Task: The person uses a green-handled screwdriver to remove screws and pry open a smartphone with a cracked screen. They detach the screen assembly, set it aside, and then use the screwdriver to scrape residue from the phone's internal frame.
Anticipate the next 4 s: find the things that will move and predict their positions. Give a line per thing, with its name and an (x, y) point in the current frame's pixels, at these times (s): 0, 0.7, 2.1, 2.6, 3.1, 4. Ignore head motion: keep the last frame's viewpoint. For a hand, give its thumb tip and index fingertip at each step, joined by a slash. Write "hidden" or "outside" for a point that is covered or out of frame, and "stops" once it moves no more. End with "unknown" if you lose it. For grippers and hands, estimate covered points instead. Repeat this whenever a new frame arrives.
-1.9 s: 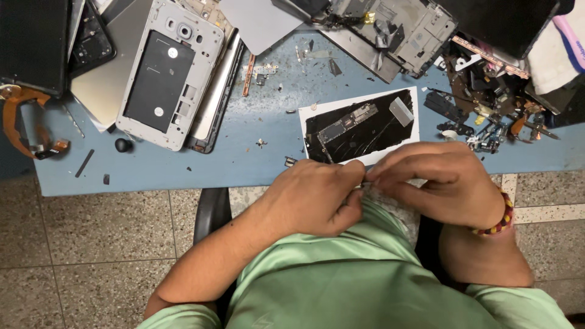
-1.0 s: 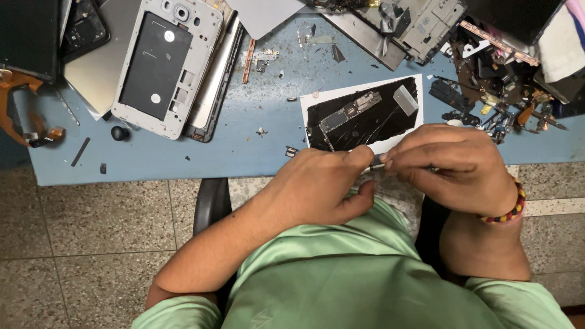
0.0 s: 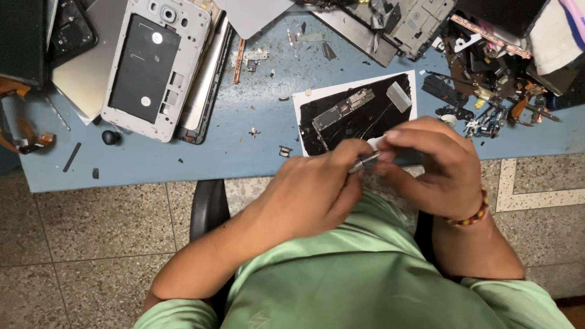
green-handled screwdriver: (364, 162) (412, 182) (394, 156) (398, 154) (394, 154) (393, 156)
left hand: (356, 177)/(360, 144) (368, 178)/(360, 119) (339, 150)/(338, 120) stops
right hand: (381, 167)/(392, 143) (377, 177)/(402, 179) (366, 142)/(382, 141) stops

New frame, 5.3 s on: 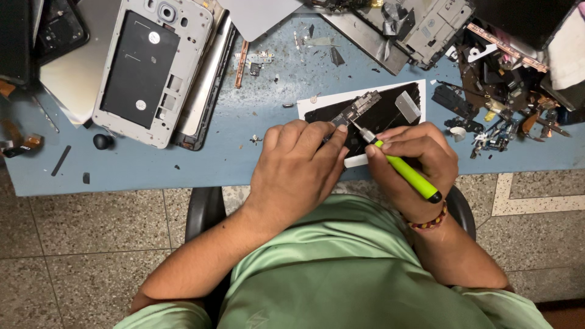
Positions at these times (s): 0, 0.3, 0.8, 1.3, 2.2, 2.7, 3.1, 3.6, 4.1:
green-handled screwdriver: (399, 165) (398, 166) (398, 168) (400, 166) (456, 148) (451, 153) (439, 157) (392, 135) (426, 137)
small narrow circuit board: (355, 111) (355, 111) (354, 110) (354, 111) (356, 112) (355, 112) (356, 112) (358, 123) (376, 122)
left hand: (343, 157)/(344, 128) (343, 157)/(345, 128) (343, 157)/(345, 128) (344, 156)/(343, 127) (334, 159)/(340, 129) (329, 159)/(339, 129) (331, 155)/(340, 130) (330, 157)/(341, 130) (344, 163)/(340, 135)
right hand: (371, 147)/(389, 148) (370, 148)/(387, 149) (371, 148)/(388, 150) (370, 148)/(389, 149) (418, 136)/(442, 128) (428, 133)/(446, 130) (409, 144)/(411, 131) (370, 137)/(371, 130) (388, 131)/(411, 130)

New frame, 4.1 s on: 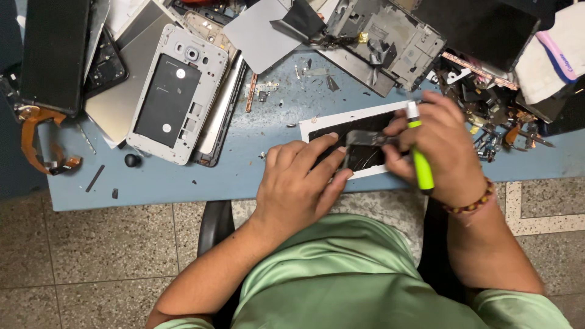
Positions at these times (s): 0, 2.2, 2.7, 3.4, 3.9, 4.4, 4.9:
green-handled screwdriver: (419, 151) hidden hidden (442, 127) (411, 162) (413, 161) (434, 144)
smartphone with silver inner frame and black screen: hidden hidden hidden (366, 110) (344, 154) (352, 156) (361, 145)
black XOLO phone panel: hidden hidden hidden (380, 115) (353, 156) (361, 154) (370, 144)
left hand: (345, 176)/(340, 151) (337, 168)/(338, 147) (338, 169)/(339, 147) (340, 173)/(325, 121) (347, 199)/(329, 113) (346, 196)/(332, 116) (322, 161)/(343, 128)

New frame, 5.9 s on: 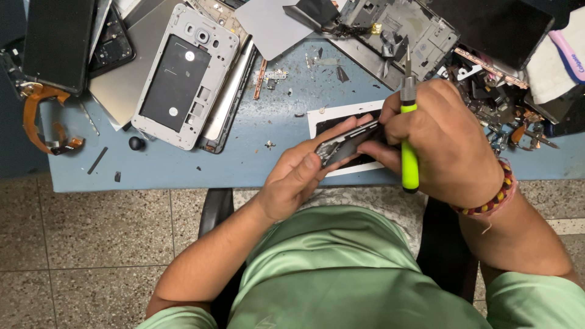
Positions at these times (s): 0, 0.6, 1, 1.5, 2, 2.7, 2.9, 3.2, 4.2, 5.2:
green-handled screwdriver: (409, 133) (414, 131) (466, 112) (453, 122) (438, 121) (399, 147) (387, 145) (370, 164) (489, 156) (473, 154)
smartphone with silver inner frame and black screen: (356, 140) (359, 141) (362, 134) (364, 140) (365, 141) (355, 150) (348, 148) (345, 112) (332, 108) (350, 123)
black XOLO phone panel: (360, 146) (363, 148) (373, 137) (379, 137) (377, 139) (356, 145) (351, 147) (342, 150) (436, 120) (464, 97)
left hand: (311, 155)/(354, 122) (314, 157)/(352, 124) (292, 157)/(338, 127) (308, 179)/(343, 143) (305, 169)/(339, 137) (322, 173)/(350, 138) (322, 172)/(349, 137) (294, 143)/(328, 113) (255, 111)/(294, 78) (277, 114)/(306, 80)
right hand: (363, 150)/(393, 129) (368, 149)/(399, 126) (389, 134)/(453, 108) (386, 138)/(439, 121) (382, 140)/(426, 120) (358, 165)/(384, 141) (360, 161)/(373, 144) (364, 170)/(359, 165) (449, 158)/(464, 163) (421, 143)/(453, 141)

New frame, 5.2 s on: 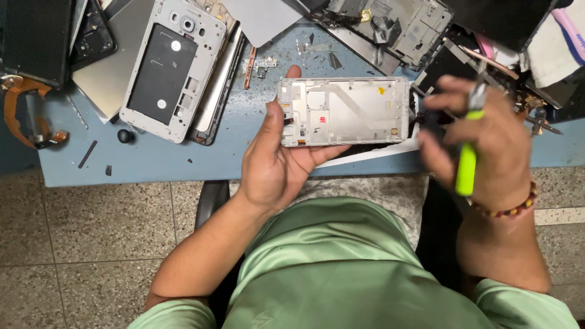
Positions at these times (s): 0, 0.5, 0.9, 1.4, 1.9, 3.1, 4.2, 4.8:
green-handled screwdriver: (471, 142) (442, 162) (478, 160) (476, 151) (437, 157) (469, 181) (473, 170) (477, 182)
smartphone with silver inner frame and black screen: (345, 112) (356, 122) (378, 121) (372, 125) (350, 151) (324, 147) (334, 143) (334, 131)
left hand: (268, 104)/(299, 68) (281, 113)/(313, 76) (313, 128)/(324, 110) (323, 145)/(327, 131) (331, 184)/(339, 120) (276, 153)/(305, 101) (300, 159)/(309, 110) (315, 157)/(301, 109)
right hand: (418, 131)/(450, 129) (392, 154)/(426, 158) (438, 144)/(462, 151) (433, 144)/(452, 144) (406, 156)/(421, 154) (395, 166)/(438, 182) (405, 161)/(447, 170) (399, 158)/(433, 163)

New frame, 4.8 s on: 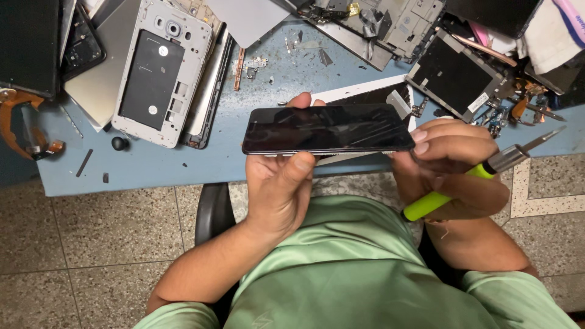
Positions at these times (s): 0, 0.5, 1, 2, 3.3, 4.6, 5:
green-handled screwdriver: (475, 175) (466, 176) (486, 142) (468, 123) (418, 122) (356, 168) (344, 168)
smartphone with silver inner frame and black screen: (327, 129) (326, 130) (336, 99) (333, 116) (333, 129) (335, 123) (335, 123)
left hand: (308, 156)/(294, 108) (316, 164)/(295, 108) (309, 151)/(272, 128) (319, 158)/(259, 67) (320, 171)/(269, 104) (355, 187)/(352, 160) (343, 177)/(351, 156)
right hand: (395, 154)/(430, 157) (393, 146)/(430, 171) (425, 127)/(477, 123) (421, 119)/(452, 114) (388, 117)/(402, 112) (358, 175)/(340, 139) (381, 159)/(378, 127)

